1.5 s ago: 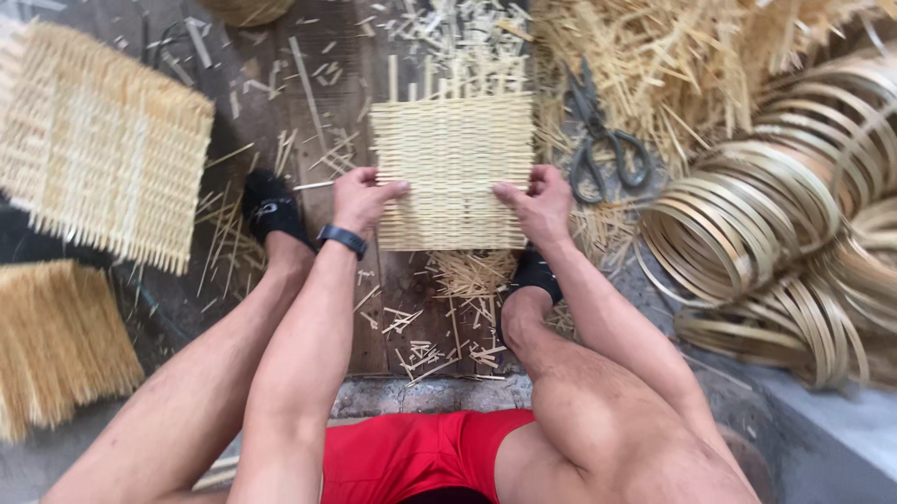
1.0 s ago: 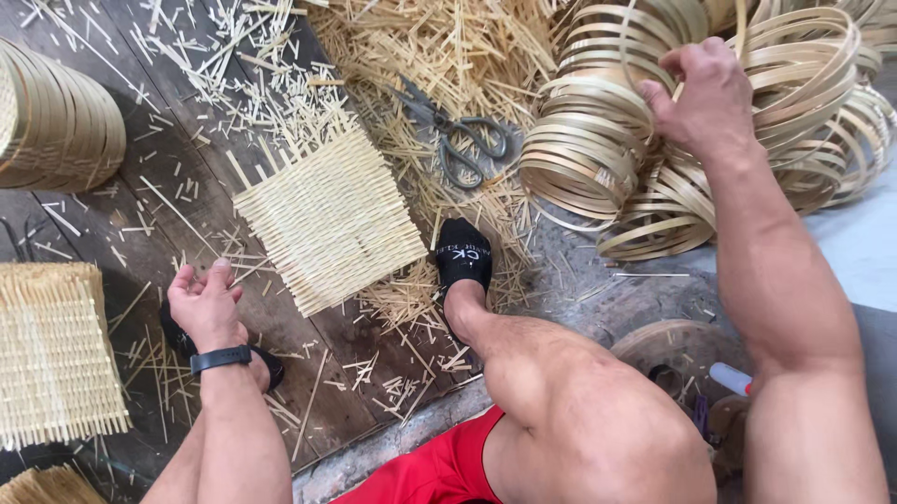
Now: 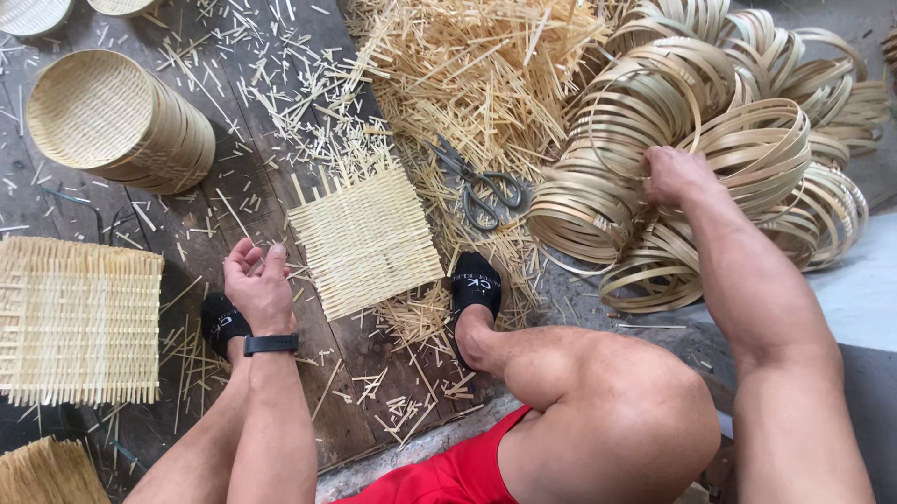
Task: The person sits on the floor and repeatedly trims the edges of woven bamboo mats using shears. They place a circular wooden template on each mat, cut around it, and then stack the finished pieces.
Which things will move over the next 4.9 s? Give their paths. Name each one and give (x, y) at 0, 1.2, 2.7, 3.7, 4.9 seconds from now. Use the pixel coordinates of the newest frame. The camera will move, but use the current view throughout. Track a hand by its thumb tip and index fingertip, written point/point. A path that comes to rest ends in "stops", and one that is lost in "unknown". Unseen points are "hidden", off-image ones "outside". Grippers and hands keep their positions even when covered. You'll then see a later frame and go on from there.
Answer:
square woven bamboo mat: (364, 241) (364, 241) (364, 241) (364, 241) (377, 219)
thin bamboo hoop: (645, 119) (402, 286) (367, 244) (371, 237) (380, 242)
left hand: (279, 248)/(250, 240) (283, 150)/(329, 216) (291, 211)/(293, 237) (326, 252)/(317, 250) (336, 233)/(334, 214)
right hand: (650, 181)/(647, 169) (327, 221)/(314, 204) (386, 165)/(415, 187) (414, 216)/(415, 208) (373, 306)/(350, 240)

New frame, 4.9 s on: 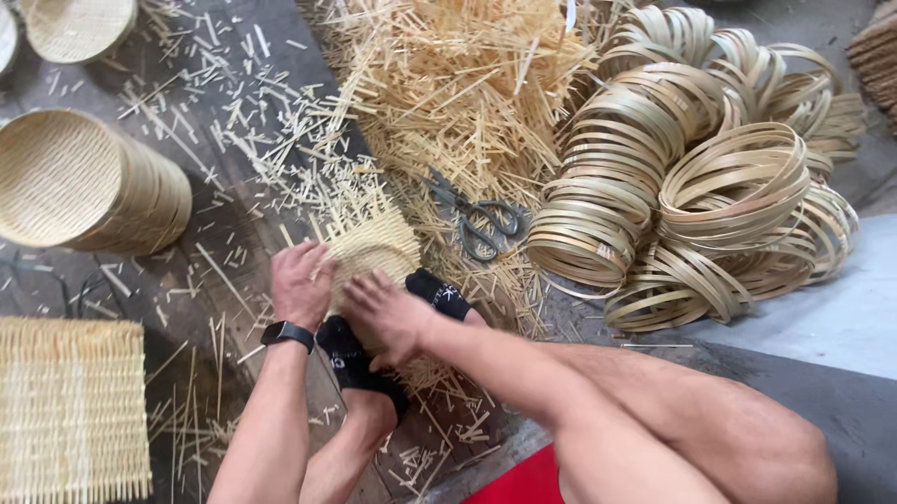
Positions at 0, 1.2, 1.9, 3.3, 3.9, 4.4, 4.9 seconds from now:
square woven bamboo mat: (371, 262) (369, 291) (360, 274) (376, 285) (378, 288) (375, 284) (370, 280)
round wooden template: hidden hidden (360, 283) (378, 284) (379, 287) (379, 285) (372, 282)
large metal shears: (471, 214) (471, 214) (461, 204) (447, 251) (435, 253) (441, 245) (443, 241)
left hand: (328, 276)/(324, 257) (356, 251)/(340, 247) (378, 303)/(346, 298) (413, 303)/(364, 258) (406, 316)/(375, 258) (413, 309)/(384, 259) (405, 306)/(379, 260)
right hand: (374, 353)/(345, 286) (389, 214)/(391, 225) (476, 240)/(491, 209) (464, 251)/(475, 241) (461, 252)/(467, 239) (460, 246)/(468, 233) (457, 240)/(467, 227)

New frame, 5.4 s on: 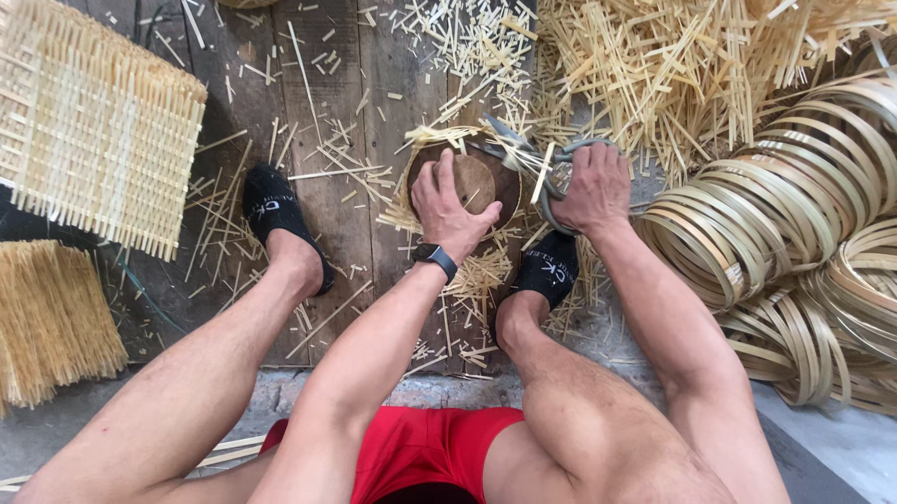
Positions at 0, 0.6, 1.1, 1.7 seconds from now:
left hand: (497, 210)/(447, 148) (481, 225)/(470, 152) (483, 230)/(487, 173) (488, 229)/(486, 158)

